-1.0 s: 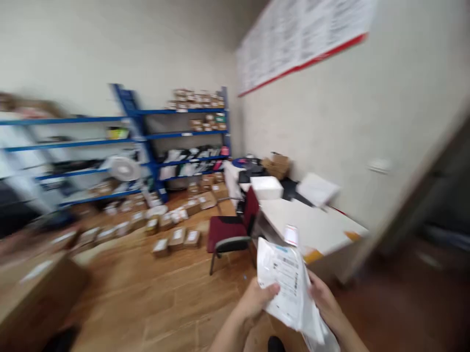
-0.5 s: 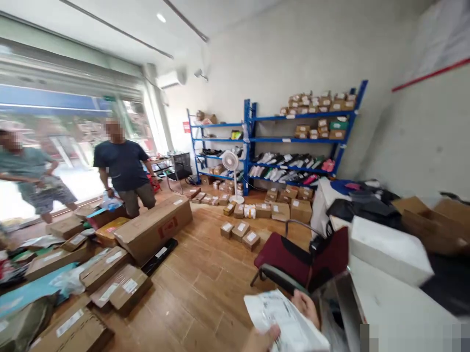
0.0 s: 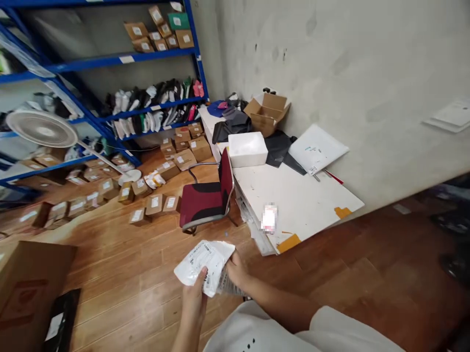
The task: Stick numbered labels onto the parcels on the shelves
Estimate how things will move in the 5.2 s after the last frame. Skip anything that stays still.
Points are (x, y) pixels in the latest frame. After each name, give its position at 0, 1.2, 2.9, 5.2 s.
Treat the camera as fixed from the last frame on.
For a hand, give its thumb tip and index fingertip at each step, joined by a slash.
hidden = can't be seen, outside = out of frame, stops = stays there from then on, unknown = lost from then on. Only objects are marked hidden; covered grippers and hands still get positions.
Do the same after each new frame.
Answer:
white plastic mailer: (203, 266) (208, 262) (202, 256) hidden
smartphone: (269, 218) (272, 238) hidden hidden
left hand: (204, 265)/(198, 257) (207, 271)/(207, 262) (203, 261)/(199, 255) unknown
right hand: (220, 256)/(218, 249) (273, 268)/(256, 225) unknown

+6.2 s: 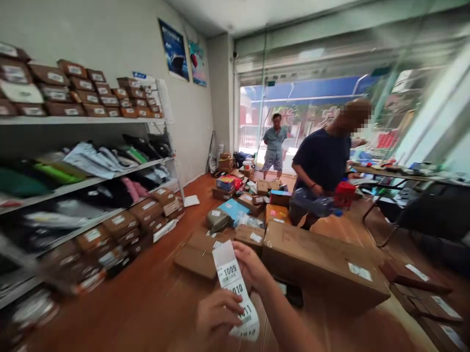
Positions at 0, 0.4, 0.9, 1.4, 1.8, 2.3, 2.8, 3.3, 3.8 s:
strip of numbered labels: (235, 291) outside outside outside outside outside outside outside outside
left hand: (236, 331)/(244, 334) outside unknown
right hand: (234, 255)/(229, 249) outside/(24, 285) outside outside outside outside outside outside outside

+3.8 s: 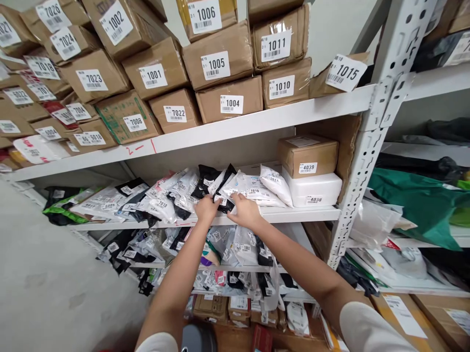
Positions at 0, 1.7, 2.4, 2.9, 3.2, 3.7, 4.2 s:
strip of numbered labels: (273, 279) (273, 274) (296, 265) (292, 261) (289, 268) (290, 327) hidden
black plastic parcel labeled 1001: (224, 189) (219, 205) (241, 213) (241, 213) (204, 251) outside hidden
bunch of small white mailers: (252, 188) (260, 186) (239, 182) (231, 188) (234, 190) (234, 208) (171, 275)
left hand: (218, 199)/(213, 198) (195, 205)/(197, 200) (225, 190)/(215, 192) (208, 204)/(198, 199) (180, 232)/(183, 239) outside unknown
right hand: (230, 212)/(232, 197) (252, 199)/(258, 185) (254, 202)/(257, 178) (248, 203)/(253, 178) (250, 204)/(257, 178) (237, 252)/(239, 227) unknown

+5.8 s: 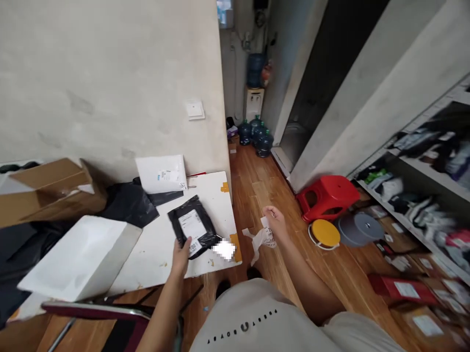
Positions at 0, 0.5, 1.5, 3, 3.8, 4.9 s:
strip of numbered labels: (261, 238) (280, 327) outside outside outside hidden
black plastic parcel labeled 1001: (193, 227) (293, 248) (331, 302) outside outside outside
left hand: (192, 236)/(188, 233) (279, 274)/(276, 251) (313, 340)/(319, 314) outside outside unknown
right hand: (266, 209)/(264, 211) (297, 304)/(302, 283) outside outside unknown

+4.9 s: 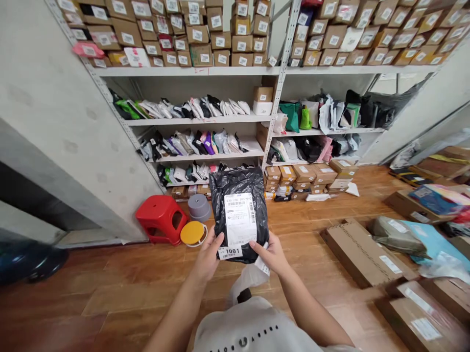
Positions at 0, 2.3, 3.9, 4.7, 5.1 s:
strip of numbered labels: (250, 278) (270, 148) (240, 116) (241, 120) (240, 120)
black plastic parcel labeled 1001: (239, 214) (270, 142) (218, 118) stops
right hand: (251, 243)/(250, 236) (269, 141)/(273, 145) (231, 99)/(229, 97) (230, 101)/(230, 99) (231, 101)/(230, 101)

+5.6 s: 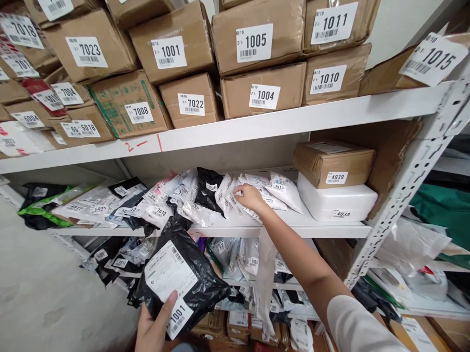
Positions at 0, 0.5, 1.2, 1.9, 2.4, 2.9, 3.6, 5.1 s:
strip of numbered labels: (266, 274) (270, 285) (280, 285) (284, 286) (283, 293) (277, 316) outside outside
black plastic parcel labeled 1001: (176, 279) (197, 215) (233, 186) (237, 182) (235, 186) stops
bunch of small white mailers: (263, 193) (261, 194) (271, 191) (273, 192) (268, 192) (263, 193) stops
left hand: (173, 288)/(161, 278) (192, 232)/(183, 214) (243, 190)/(239, 181) (249, 184)/(246, 179) (242, 181)/(240, 178) (286, 334)/(282, 303) outside outside
right hand: (237, 196)/(234, 194) (232, 202)/(235, 195) (244, 198)/(247, 194) (245, 200)/(248, 195) (245, 207)/(246, 194) (287, 283)/(285, 284) outside outside

